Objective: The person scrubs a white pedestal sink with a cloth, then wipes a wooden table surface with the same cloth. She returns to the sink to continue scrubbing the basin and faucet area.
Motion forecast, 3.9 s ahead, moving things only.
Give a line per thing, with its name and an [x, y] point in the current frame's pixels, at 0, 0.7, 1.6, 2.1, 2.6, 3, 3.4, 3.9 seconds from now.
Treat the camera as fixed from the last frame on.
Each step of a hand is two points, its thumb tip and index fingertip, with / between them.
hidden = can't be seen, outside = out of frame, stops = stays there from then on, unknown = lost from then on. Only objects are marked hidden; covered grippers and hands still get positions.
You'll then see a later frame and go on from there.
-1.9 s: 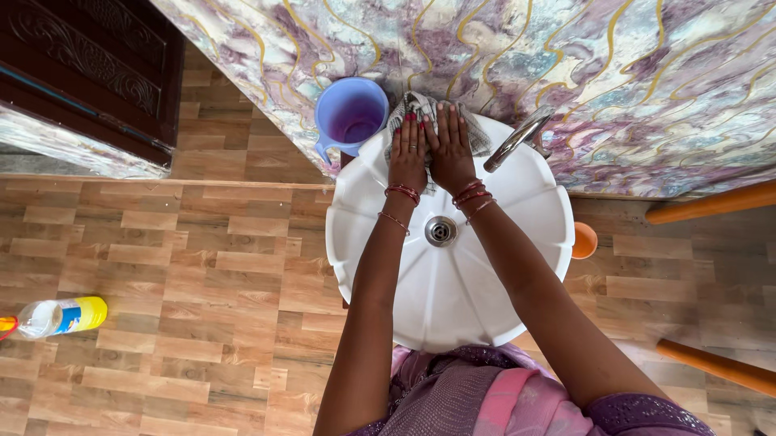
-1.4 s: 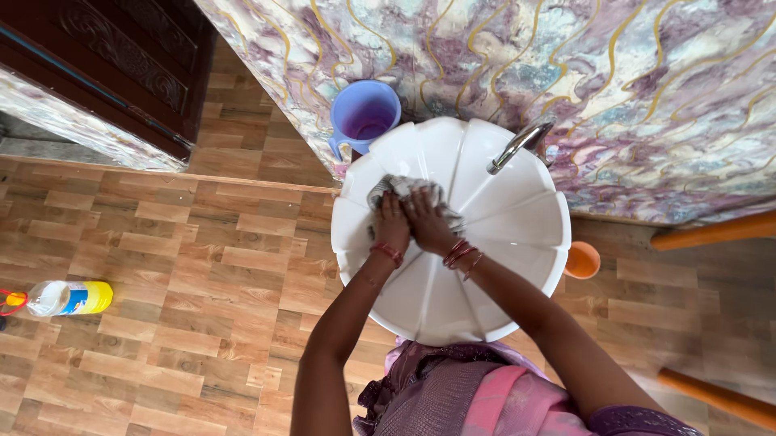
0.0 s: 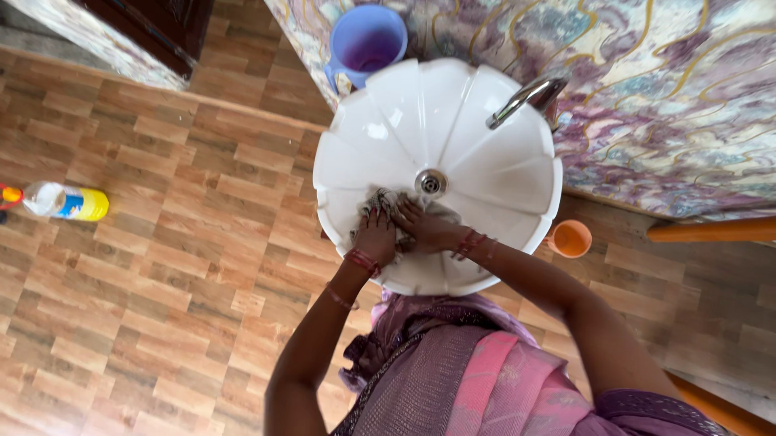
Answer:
grey striped cleaning cloth: [394, 218] [385, 174] [494, 171] [453, 243] [439, 177] [426, 241] [424, 225] [418, 199]
left hand: [392, 238]/[388, 218] [383, 203]/[375, 175] [474, 203]/[484, 176] [438, 265]/[439, 241] [424, 199]/[428, 174] [409, 258]/[409, 241] [415, 252]/[410, 219] [405, 217]/[406, 194]
right hand: [398, 250]/[392, 210] [386, 194]/[379, 165] [498, 183]/[496, 159] [453, 254]/[448, 233] [436, 192]/[433, 168] [428, 256]/[421, 239] [423, 237]/[418, 214] [420, 215]/[413, 187]

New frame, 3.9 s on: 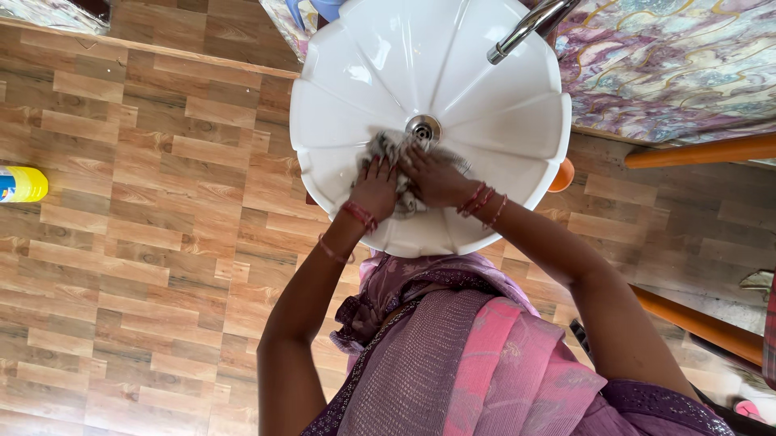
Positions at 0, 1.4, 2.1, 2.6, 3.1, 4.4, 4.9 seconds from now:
grey striped cleaning cloth: [406, 170] [378, 102] [417, 51] [438, 103] [527, 158] [453, 185] [442, 164]
left hand: [393, 191]/[392, 164] [378, 135]/[368, 103] [414, 91]/[406, 55] [434, 148]/[425, 114] [507, 202]/[505, 164] [441, 216]/[436, 185] [433, 197]/[425, 164]
right hand: [410, 188]/[401, 158] [386, 124]/[374, 100] [422, 66]/[412, 44] [440, 127]/[428, 100] [517, 170]/[516, 137] [448, 201]/[444, 172] [437, 186]/[432, 152]

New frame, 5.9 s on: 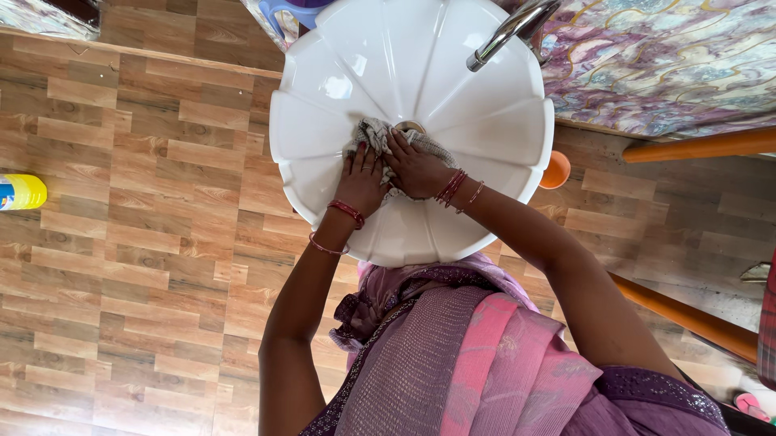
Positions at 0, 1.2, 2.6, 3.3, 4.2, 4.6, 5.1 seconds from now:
grey striped cleaning cloth: [395, 153] [390, 59] [483, 126] [481, 227] [432, 202] [423, 231] [417, 165]
left hand: [388, 185]/[377, 157] [386, 101]/[376, 62] [463, 156]/[467, 125] [463, 251]/[466, 228] [408, 222]/[413, 198] [410, 252]/[402, 242] [403, 187]/[402, 161]
right hand: [390, 180]/[384, 149] [392, 64]/[382, 46] [481, 135]/[473, 109] [484, 233]/[482, 220] [429, 217]/[423, 194] [426, 246]/[423, 227] [417, 185]/[411, 158]

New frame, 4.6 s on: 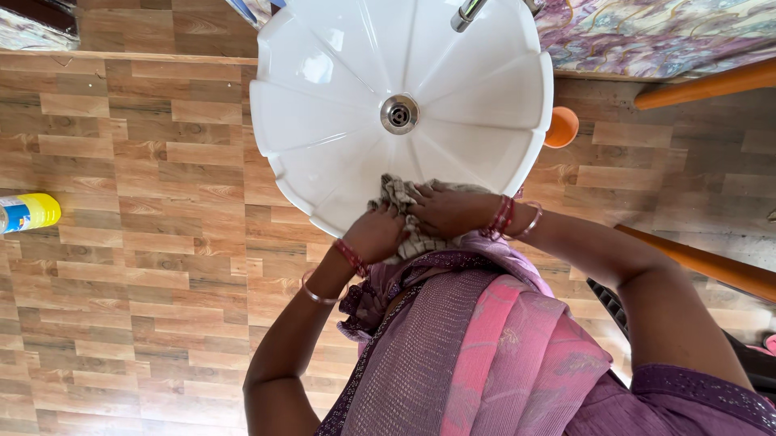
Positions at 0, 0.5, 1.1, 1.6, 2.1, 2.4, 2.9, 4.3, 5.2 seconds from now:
grey striped cleaning cloth: [417, 214] [404, 145] [343, 193] [369, 145] [347, 161] [321, 109] [331, 65] [395, 59] [438, 83]
left hand: [407, 237]/[398, 227] [393, 169]/[388, 143] [349, 212]/[338, 195] [370, 166]/[364, 144] [353, 188]/[339, 158] [330, 139]/[317, 105] [343, 105]/[325, 71] [383, 103]/[388, 74] [428, 120]/[425, 89]
right hand: [421, 230]/[416, 210] [406, 166]/[397, 139] [356, 217]/[343, 190] [378, 167]/[372, 139] [358, 191]/[348, 159] [336, 139]/[327, 106] [342, 91]/[330, 68] [398, 93]/[391, 70] [437, 94]/[427, 79]

